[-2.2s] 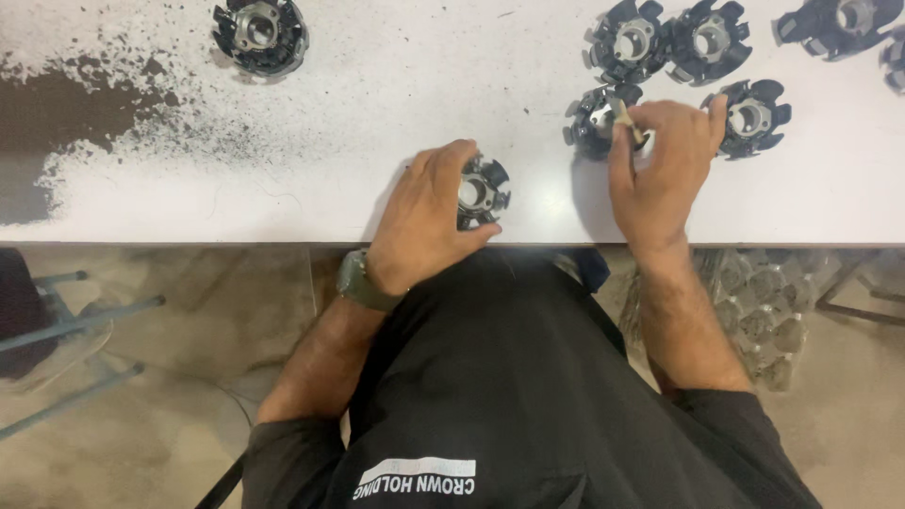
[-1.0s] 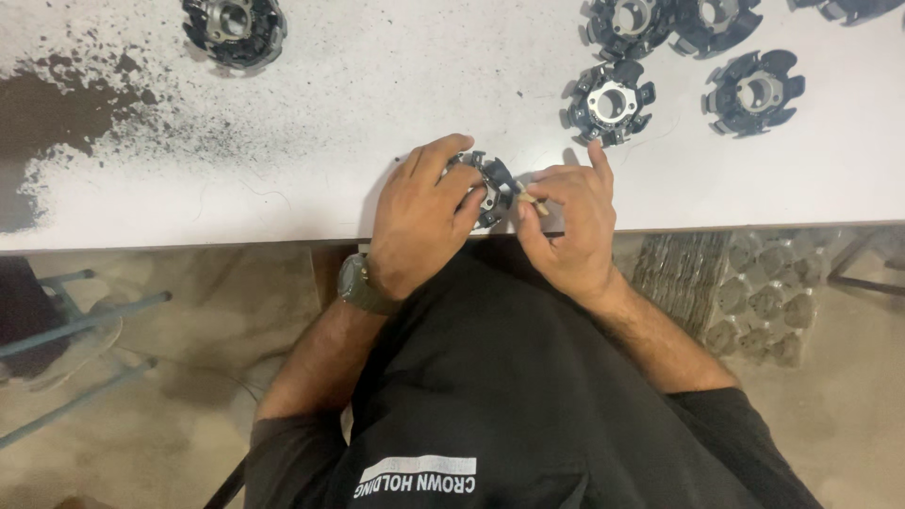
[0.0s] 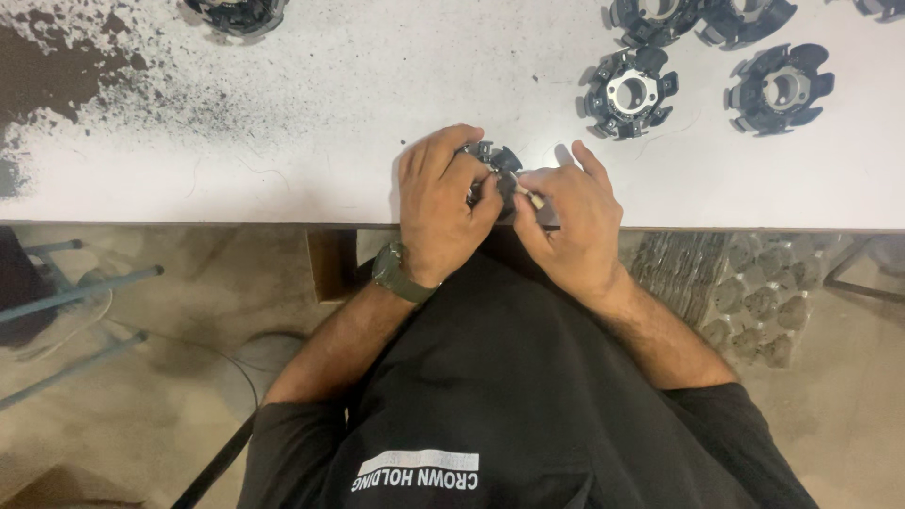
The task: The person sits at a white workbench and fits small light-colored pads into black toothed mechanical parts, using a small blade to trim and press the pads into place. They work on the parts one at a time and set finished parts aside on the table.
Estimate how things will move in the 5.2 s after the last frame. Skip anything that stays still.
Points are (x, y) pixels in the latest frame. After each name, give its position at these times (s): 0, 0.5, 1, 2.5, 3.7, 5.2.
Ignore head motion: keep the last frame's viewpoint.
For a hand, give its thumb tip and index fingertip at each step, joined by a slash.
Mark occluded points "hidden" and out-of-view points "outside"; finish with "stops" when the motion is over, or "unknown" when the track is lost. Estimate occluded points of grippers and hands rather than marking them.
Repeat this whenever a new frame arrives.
small blade with taped handle: (529, 195) (514, 187) (551, 174) (515, 189) (646, 153) (510, 196)
black toothed ring with metal hub: (485, 178) (483, 180) (480, 182) (487, 188) (616, 152) (635, 113)
black toothed ring with metal hub: (235, 6) (235, 6) (235, 6) (235, 6) outside (458, 167)
left hand: (489, 182)/(484, 175) (485, 181)/(480, 176) (466, 187)/(453, 171) (472, 177)/(471, 160) outside (472, 182)/(463, 170)
right hand: (521, 195)/(525, 181) (517, 194)/(514, 185) (542, 182)/(556, 167) (510, 190)/(513, 181) (635, 150)/(644, 143) (504, 195)/(507, 182)

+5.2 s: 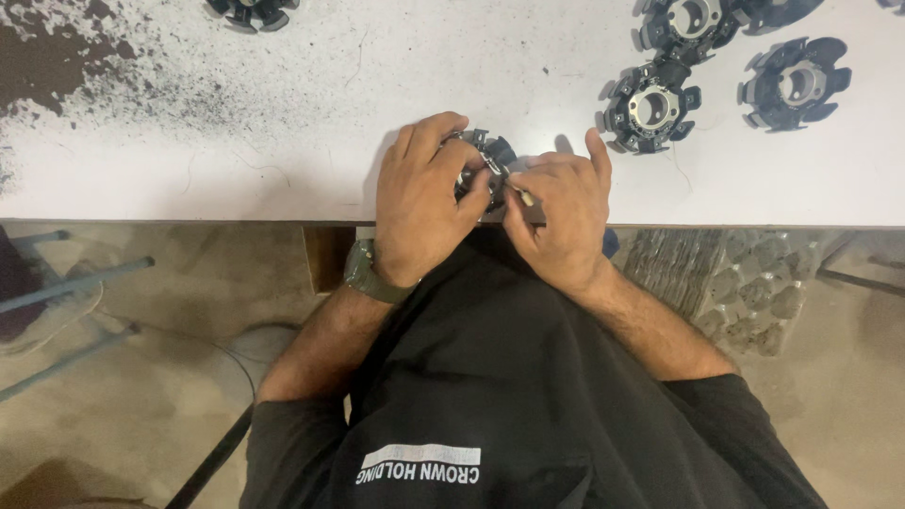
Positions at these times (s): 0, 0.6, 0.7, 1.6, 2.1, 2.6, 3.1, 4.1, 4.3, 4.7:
small blade with taped handle: (520, 192) (514, 188) (515, 188) (507, 173) (536, 162) (520, 155) (526, 160) (522, 182) (524, 174) (529, 172)
left hand: (481, 177)/(472, 165) (485, 184)/(479, 172) (486, 176)/(479, 166) (481, 170)/(475, 164) (475, 179)/(459, 159) (475, 160)/(462, 146) (458, 160)/(458, 148) (470, 164)/(467, 153) (470, 167)/(469, 152) (475, 170)/(475, 153)
right hand: (513, 190)/(517, 178) (509, 187)/(512, 174) (509, 185)/(513, 174) (511, 180)/(505, 168) (531, 172)/(542, 157) (517, 162)/(523, 149) (516, 164)/(526, 149) (514, 180)/(521, 170) (515, 176)/(523, 166) (516, 171)/(526, 158)

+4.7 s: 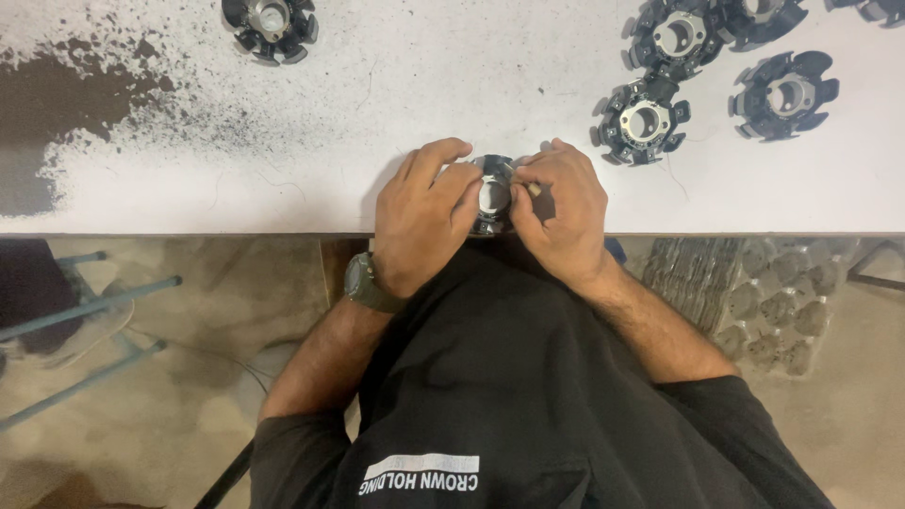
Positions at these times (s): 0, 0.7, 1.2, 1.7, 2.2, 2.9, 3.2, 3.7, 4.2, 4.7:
small blade with taped handle: (527, 185) (520, 198) (520, 195) (514, 198) (551, 169) (604, 127) (663, 59) outside (512, 160) (540, 149)
black toothed ring with metal hub: (489, 195) (492, 195) (491, 193) (489, 192) (491, 185) (583, 130) (643, 85) stops
black toothed ring with metal hub: (269, 20) (269, 20) (269, 20) (269, 20) (269, 20) (269, 20) (269, 20) (269, 20) (269, 20) (297, 9)
left hand: (477, 184)/(476, 168) (476, 182)/(475, 167) (472, 181)/(472, 163) (469, 193)/(465, 182) (469, 191)/(466, 181) (449, 192)/(451, 180) (288, 202)/(283, 189) (189, 187)/(197, 184) (214, 180)/(157, 140) (347, 43)/outside
right hand: (516, 184)/(524, 172) (512, 199)/(514, 189) (512, 192)/(514, 183) (506, 198)/(508, 189) (500, 196)/(502, 185) (593, 130)/(606, 122) (663, 69)/(689, 51) outside (528, 187)/(518, 175) (547, 174)/(543, 161)

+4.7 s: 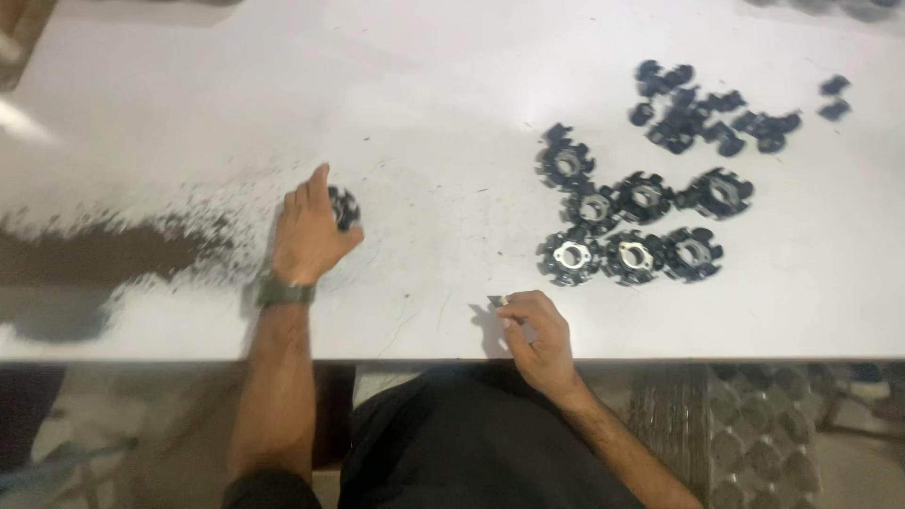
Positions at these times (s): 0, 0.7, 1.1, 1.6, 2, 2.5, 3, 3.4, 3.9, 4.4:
small blade with taped handle: (501, 303) (520, 300) (517, 302) (526, 302) (520, 325) (515, 338) (516, 348) stops
black toothed ring with metal hub: (334, 209) (443, 324) (475, 334) (481, 332) (483, 331) (478, 336) stops
left hand: (362, 229)/(321, 159) (455, 359)/(449, 275) (488, 372)/(482, 292) (491, 368)/(485, 304) (487, 346)/(495, 326) (481, 337)/(478, 321) (484, 341)/(480, 328) (482, 341)/(479, 329) stops
right hand: (507, 321)/(503, 311) (519, 319)/(517, 311) (521, 321)/(517, 313) (533, 321)/(528, 313) (521, 334)/(531, 316) (509, 335)/(517, 322) (509, 350)/(518, 336) (508, 352)/(517, 335) (508, 346)/(514, 329) (506, 347)/(514, 337)

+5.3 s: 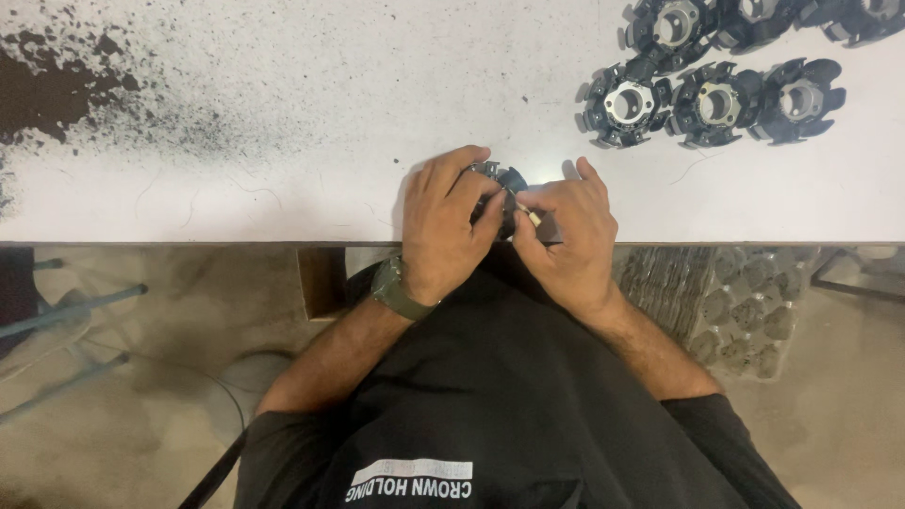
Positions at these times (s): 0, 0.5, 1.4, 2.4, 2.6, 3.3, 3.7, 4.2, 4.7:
small blade with taped handle: (527, 212) (526, 214) (539, 199) (527, 213) (524, 212) (526, 211) (611, 185) stops
black toothed ring with metal hub: (626, 105) (626, 105) (626, 105) (626, 105) (626, 105) (626, 105) (626, 105) (626, 105) (682, 34)
black toothed ring with metal hub: (491, 199) (495, 195) (493, 200) (493, 206) (494, 205) (490, 204) (497, 197) (609, 106) (654, 35)
black toothed ring with metal hub: (673, 25) (673, 25) (673, 25) (673, 25) (673, 25) (673, 25) (673, 25) (673, 25) (673, 44)
black toothed ring with metal hub: (799, 100) (799, 100) (799, 100) (799, 100) (799, 100) (799, 100) (799, 100) (830, 106) (743, 96)
left hand: (499, 199)/(491, 191) (493, 200)/(485, 193) (485, 193)/(474, 176) (482, 187)/(481, 172) (476, 195)/(475, 182) (471, 188)/(469, 165) (528, 237)/(512, 146) (630, 158)/(664, 51) (679, 81)/outside
right hand: (520, 212)/(527, 203) (522, 214)/(525, 203) (529, 196)/(537, 184) (518, 209)/(525, 201) (515, 210)/(521, 200) (517, 212)/(524, 200) (672, 174)/(688, 166) (762, 124)/(794, 112) (671, 135)/(713, 108)

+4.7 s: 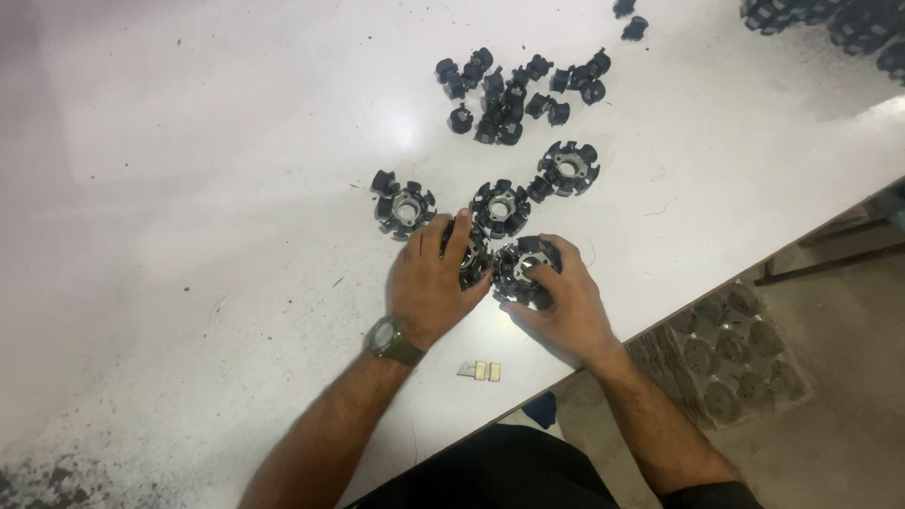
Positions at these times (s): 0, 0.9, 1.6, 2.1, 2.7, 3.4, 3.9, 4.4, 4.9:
black toothed ring with metal hub: (522, 277) (606, 185) (847, 76) hidden hidden hidden hidden hidden hidden
black toothed ring with metal hub: (464, 254) (508, 317) (782, 55) hidden hidden hidden hidden hidden hidden
black toothed ring with metal hub: (460, 247) (506, 310) (794, 41) hidden hidden hidden hidden hidden hidden
black toothed ring with metal hub: (465, 259) (508, 325) (772, 66) hidden hidden hidden hidden hidden hidden
black toothed ring with metal hub: (406, 211) (406, 211) (406, 211) (404, 206) (440, 192) (512, 166) (546, 196) (615, 236) (764, 92)
black toothed ring with metal hub: (499, 208) (499, 208) (499, 208) (499, 208) (499, 211) (530, 201) (540, 206) (606, 245) (762, 103)
black toothed ring with metal hub: (529, 267) (615, 177) (857, 58) hidden hidden hidden hidden hidden hidden
black toothed ring with metal hub: (567, 168) (598, 192) (838, 91) hidden hidden hidden hidden hidden hidden
left hand: (488, 273)/(463, 209) (519, 347)/(519, 279) (567, 302)/(581, 245) (435, 220)/(404, 161) (479, 206)/(468, 164) (529, 203)/(500, 131) (521, 155)/(515, 136) (365, 360)/(362, 340) (421, 422)/(412, 407)
right hand: (505, 309)/(522, 277) (583, 213)/(608, 185) (668, 224)/(716, 195) (518, 306)/(525, 256) (505, 214)/(516, 182) (511, 234)/(560, 155) (522, 235)/(544, 196) (574, 275)/(602, 250) (531, 273)/(543, 248)

